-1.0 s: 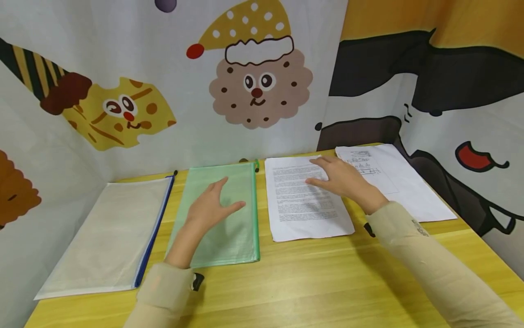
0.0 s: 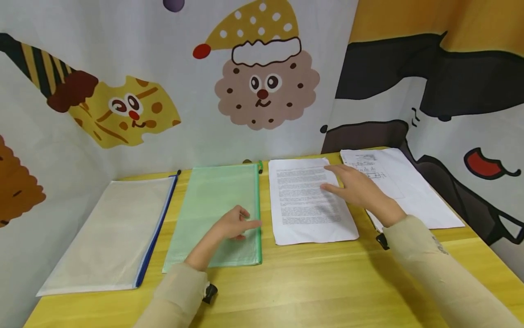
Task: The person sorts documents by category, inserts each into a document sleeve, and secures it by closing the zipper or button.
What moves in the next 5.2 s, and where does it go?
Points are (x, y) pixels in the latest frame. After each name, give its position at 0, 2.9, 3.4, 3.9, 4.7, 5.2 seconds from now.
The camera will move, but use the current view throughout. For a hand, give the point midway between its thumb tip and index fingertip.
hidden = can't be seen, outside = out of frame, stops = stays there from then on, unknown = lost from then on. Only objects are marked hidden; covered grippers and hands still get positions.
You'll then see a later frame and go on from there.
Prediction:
white document with diagrams: (401, 187) hidden hidden hidden (369, 180) (335, 189)
left hand: (256, 221) (243, 226) stops

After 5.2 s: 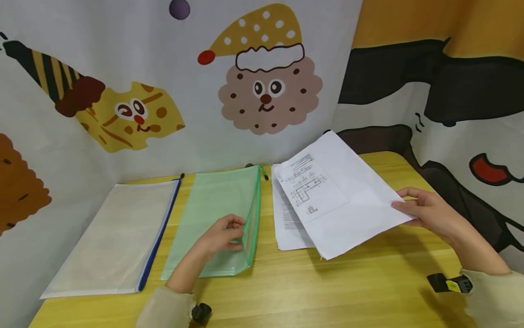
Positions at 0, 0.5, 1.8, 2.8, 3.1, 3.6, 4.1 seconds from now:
white document with diagrams: (338, 193) (318, 203) (286, 200) (279, 203) (275, 205) (267, 211) (258, 214)
right hand: (394, 204) (373, 207) (330, 207) (319, 211) (313, 213) (302, 221) (292, 225)

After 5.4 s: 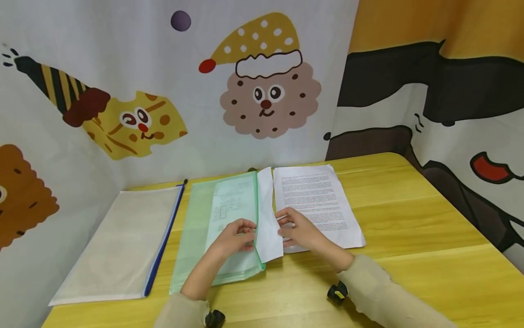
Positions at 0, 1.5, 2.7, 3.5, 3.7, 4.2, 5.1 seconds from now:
white document with diagrams: (242, 219) (225, 223) (220, 223) stops
left hand: (257, 232) (253, 232) (251, 233) (249, 234) (248, 234) (246, 236) (245, 239)
right hand: (277, 224) (260, 231) (261, 204) (259, 165) (257, 167) (259, 168) (264, 171)

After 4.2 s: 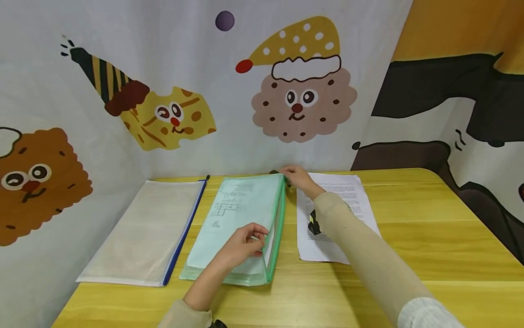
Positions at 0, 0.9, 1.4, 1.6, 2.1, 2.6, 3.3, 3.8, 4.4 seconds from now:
left hand: (268, 239) (267, 242) (268, 244) (270, 245) (278, 233) (283, 202) (288, 195) (289, 200) (287, 211)

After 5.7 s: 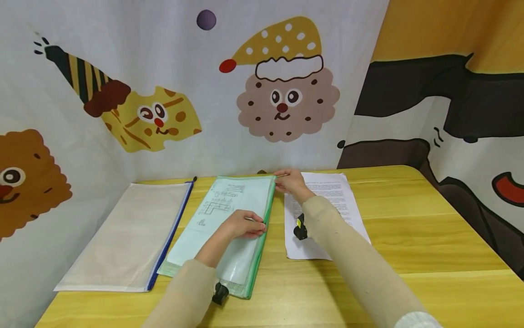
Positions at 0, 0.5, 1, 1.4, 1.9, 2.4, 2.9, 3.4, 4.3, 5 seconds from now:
left hand: (266, 227) (262, 240) (258, 255) (254, 270) (248, 286) (244, 302) (244, 310) (241, 318) (243, 314) (241, 279)

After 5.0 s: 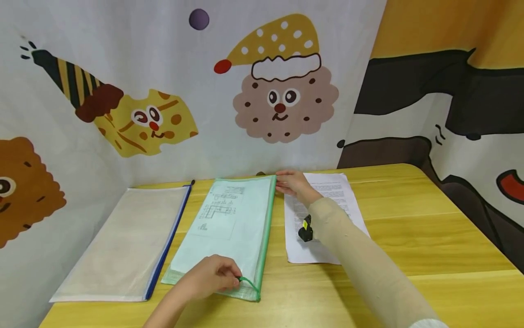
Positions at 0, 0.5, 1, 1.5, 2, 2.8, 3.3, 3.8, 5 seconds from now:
white document with printed text: (339, 201) (339, 201) (339, 201) (339, 201) (339, 201) (339, 201) (339, 201) (339, 201) (324, 218)
left hand: (241, 285) (243, 273) (246, 274) (242, 271) (239, 268) (206, 246) (171, 235) (160, 245) (151, 250)
right hand: (278, 176) (278, 175) (280, 178) (286, 181) (301, 181) (332, 193) (353, 199) (361, 203) (366, 227)

